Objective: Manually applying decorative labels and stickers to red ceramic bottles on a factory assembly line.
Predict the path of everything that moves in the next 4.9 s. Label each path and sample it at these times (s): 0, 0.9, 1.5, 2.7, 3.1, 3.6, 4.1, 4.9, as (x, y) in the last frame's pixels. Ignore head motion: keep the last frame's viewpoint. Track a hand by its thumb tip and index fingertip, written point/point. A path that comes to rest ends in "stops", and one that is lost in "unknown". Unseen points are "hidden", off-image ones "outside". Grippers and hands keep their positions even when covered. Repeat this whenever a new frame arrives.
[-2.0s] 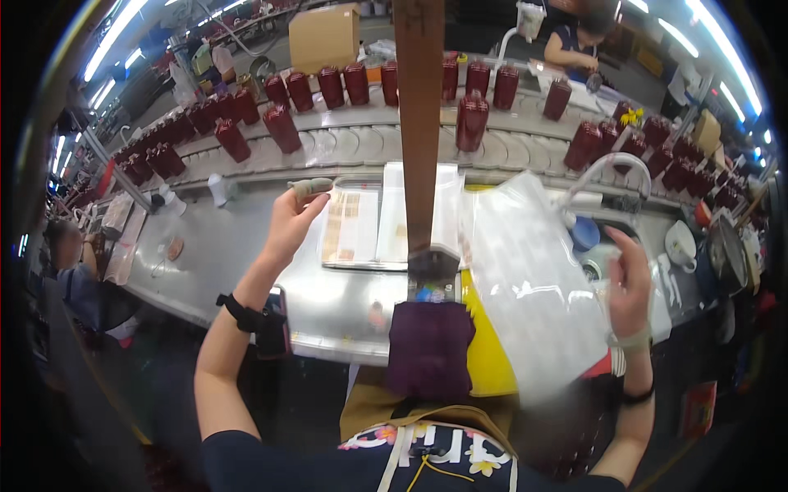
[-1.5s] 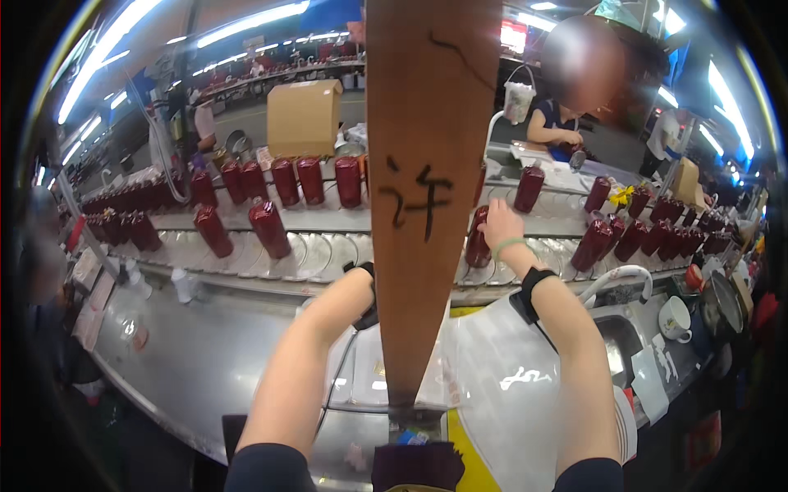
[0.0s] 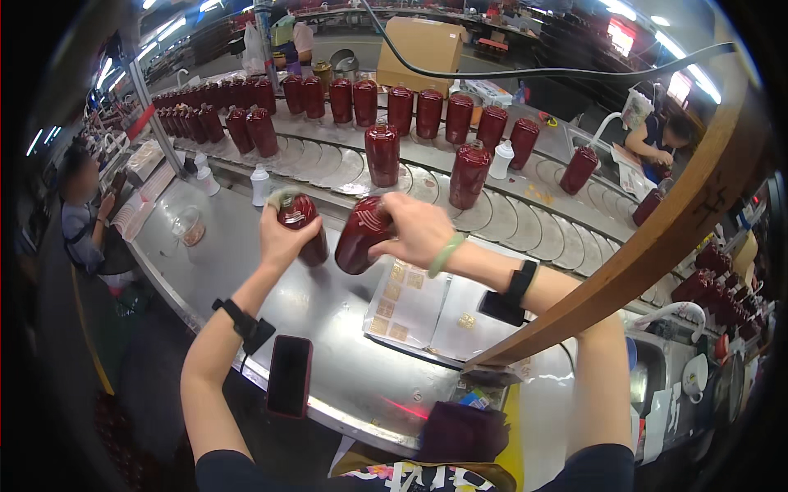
red ceramic bottle: (302, 228) (444, 171) (480, 167) (532, 202) stops
red ceramic bottle: (363, 234) (573, 222) (595, 231) (601, 272) (504, 249) (383, 223) (338, 319) (348, 341)
red ceramic bottle: (261, 132) (261, 132) (261, 132) (261, 132) (382, 138) (329, 195) (291, 252) (273, 248)
red ceramic bottle: (240, 129) (240, 129) (240, 129) (240, 129) (240, 129) (240, 129) (240, 129) (436, 182)
left hand: (321, 219)/(299, 193) (458, 153)/(436, 123) (497, 170)/(477, 150) (529, 205)/(520, 157) (405, 142)/(382, 117) (342, 192)/(322, 161) (305, 227)/(279, 187) (453, 180)/(436, 146)
right hand: (379, 253)/(389, 213) (580, 225)/(594, 204) (613, 204)/(614, 200) (613, 272)/(612, 240) (523, 247)/(511, 210) (394, 235)/(378, 215) (355, 333)/(337, 328) (369, 357)/(350, 354)

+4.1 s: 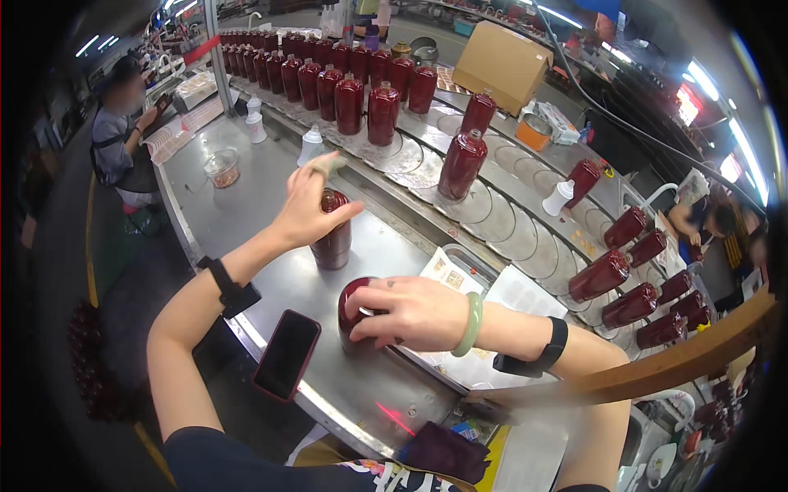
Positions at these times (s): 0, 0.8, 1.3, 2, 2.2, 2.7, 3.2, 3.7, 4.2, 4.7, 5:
red ceramic bottle: (359, 314) (364, 337) (359, 332) stops
red ceramic bottle: (330, 231) (336, 247) stops
red ceramic bottle: (462, 165) (495, 202) (413, 244) (377, 258) stops
red ceramic bottle: hidden (405, 119) (405, 119) (405, 119) (411, 138) (411, 148) (352, 173) (346, 185) (381, 223) stops
red ceramic bottle: hidden (431, 138) (431, 138) (431, 138) (431, 138) (448, 167) (463, 177) (393, 198) (423, 233) stops
red ceramic bottle: hidden hidden hidden (358, 103) (358, 103) (358, 103) (358, 103) (358, 103) (358, 103) (470, 173) (485, 161)
red ceramic bottle: hidden hidden hidden (387, 112) (387, 112) (387, 112) (387, 112) (387, 112) (387, 112) (504, 191) (522, 206)
left hand: (355, 212)/(339, 161) (514, 207)/(507, 168) (430, 263)/(428, 217) (426, 154)/(401, 111) (422, 132)/(406, 94) (432, 151)/(414, 115) (371, 199)/(378, 161) (349, 210)/(365, 173) (409, 152)/(401, 123) (481, 172)/(460, 130) (494, 157)/(473, 120)
right hand: (383, 341)/(367, 333) (388, 368)/(371, 360) (386, 362)/(366, 357) (459, 316)/(438, 300) (465, 255)/(462, 218) (453, 179)/(467, 135) (469, 184)/(484, 157) (402, 218)/(417, 185) (416, 197)/(430, 182) (497, 186)/(514, 158) (519, 207)/(538, 181)

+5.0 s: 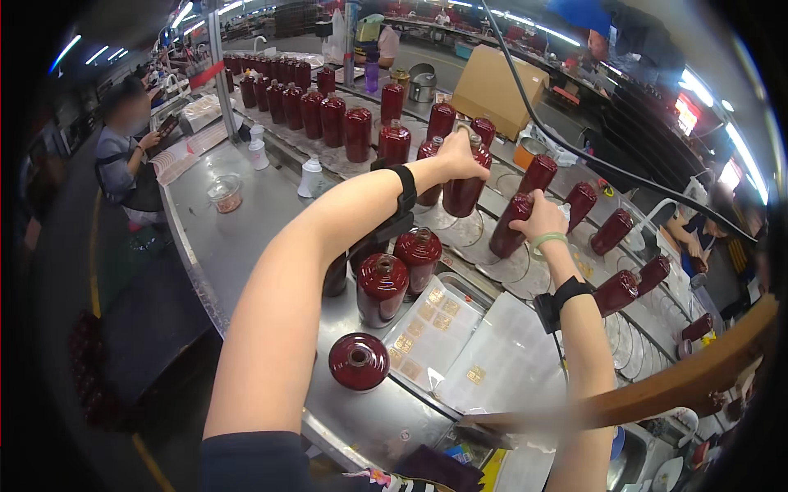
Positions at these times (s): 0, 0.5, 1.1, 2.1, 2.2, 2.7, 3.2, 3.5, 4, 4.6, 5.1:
red ceramic bottle: (465, 178) (338, 109) (249, 283) (282, 286) stops
red ceramic bottle: (511, 225) (557, 271) outside outside outside outside (455, 483) (450, 480) (455, 479) (462, 482) (465, 481)
left hand: (486, 178)/(465, 143) (400, 88)/(375, 52) (280, 248)/(259, 218) outside outside/(449, 477) (462, 480)/(457, 471) (467, 380)/(480, 375) (465, 371)/(474, 351) outside/(448, 451) outside/(457, 460) outside/(460, 460)
right hand: (513, 228)/(533, 201) (561, 273)/(586, 253) outside outside outside outside/(493, 474) outside/(495, 473) (475, 488)/(492, 470) (524, 422)/(528, 422) (569, 429)/(566, 423) (613, 451)/(607, 449)

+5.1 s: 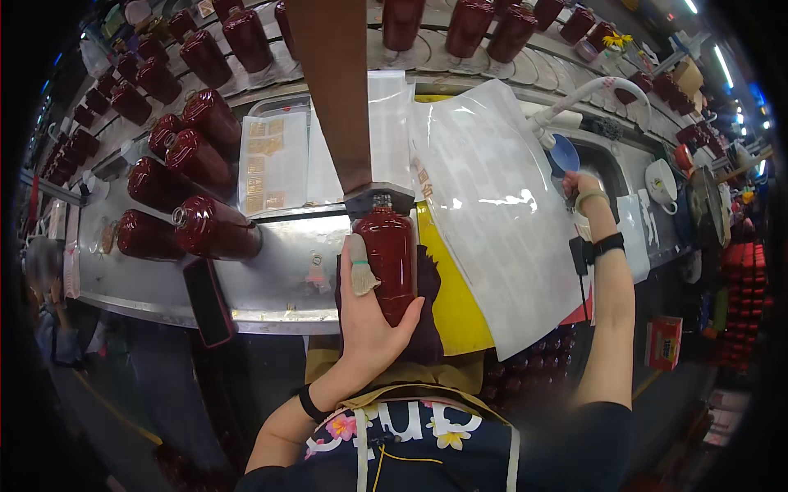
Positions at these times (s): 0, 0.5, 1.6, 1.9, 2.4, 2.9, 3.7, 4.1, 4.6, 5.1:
gold lettering decal: hidden (418, 183) (437, 172) (374, 278) (381, 260) (377, 259) (381, 260) (382, 259) (381, 258) (378, 253)
small dark green squeegee: hidden hidden hidden (463, 246) (450, 218) (433, 233) (441, 263) (441, 263) (439, 264) (454, 205)
left hand: (416, 303)/(362, 243) (416, 299)/(362, 240) (405, 289)/(355, 235) (350, 265)/(352, 230) (394, 279)/(358, 230) (393, 280)/(361, 237) (377, 262)/(352, 225) (377, 262)/(353, 226) (378, 262)/(351, 225) (394, 269)/(353, 225)
right hand: (563, 161)/(556, 162) (413, 170)/(429, 165) (446, 151)/(440, 146) (413, 246)/(404, 226) (402, 215)/(412, 202) (385, 230)/(394, 218) (399, 256)/(409, 221) (397, 261)/(410, 220) (398, 259)/(411, 219) (453, 216)/(439, 198)

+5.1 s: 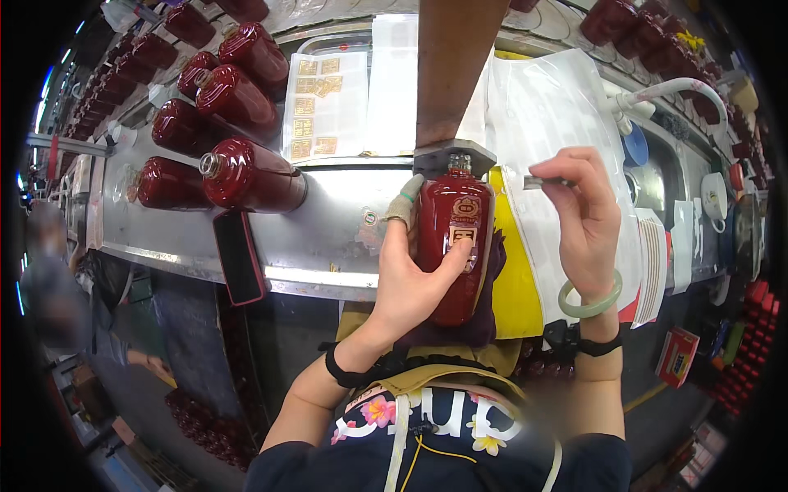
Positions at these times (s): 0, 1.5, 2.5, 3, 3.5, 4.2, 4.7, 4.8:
small dark green squeegee: (548, 182) (458, 240) (509, 267) (528, 206) (512, 186) (443, 279) (545, 235) (543, 234)
left hand: (467, 242)/(424, 183) (373, 226)/(405, 193) (467, 319)/(474, 231) (456, 187)/(447, 168) (439, 182)/(447, 167) (399, 272)/(397, 214) (476, 311)/(486, 257) (464, 306)/(463, 260)
right hand: (544, 194)/(534, 171) (469, 279)/(449, 275) (529, 264)/(523, 255) (492, 194)/(493, 179) (481, 182)/(496, 158) (478, 288)/(458, 282) (547, 235)/(563, 214) (545, 233)/(561, 213)

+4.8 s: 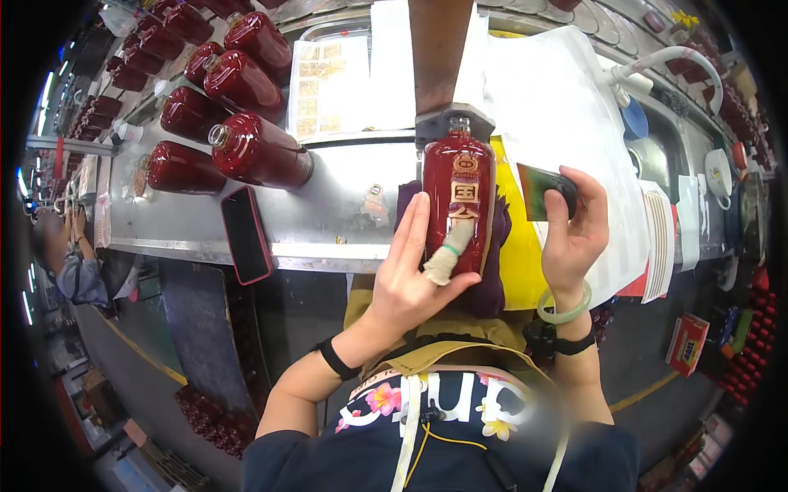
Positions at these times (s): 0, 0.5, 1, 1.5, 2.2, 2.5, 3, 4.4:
small dark green squeegee: (545, 193) (542, 186) (517, 89) (495, 32) (496, 36) (496, 37) (497, 40) hidden
white cover paper sheet: (393, 65) (393, 65) (393, 65) (393, 65) (390, 65) (390, 66) (470, 60) (578, 15)
left hand: (472, 273)/(467, 222) (491, 257)/(472, 172) (391, 176)/(408, 157) (381, 170)/(371, 132) (368, 188)/(361, 153) (370, 187)/(362, 154) (416, 41)/(414, 37) (404, 134)/(395, 123)
right hand: (547, 192)/(561, 172) (545, 183)/(556, 164) (456, 229)/(441, 216) (478, 39)/(484, 28) (475, 18)/(472, 9) (473, 11)/(472, 10) (449, 20)/(457, 29) (601, 42)/(584, 41)

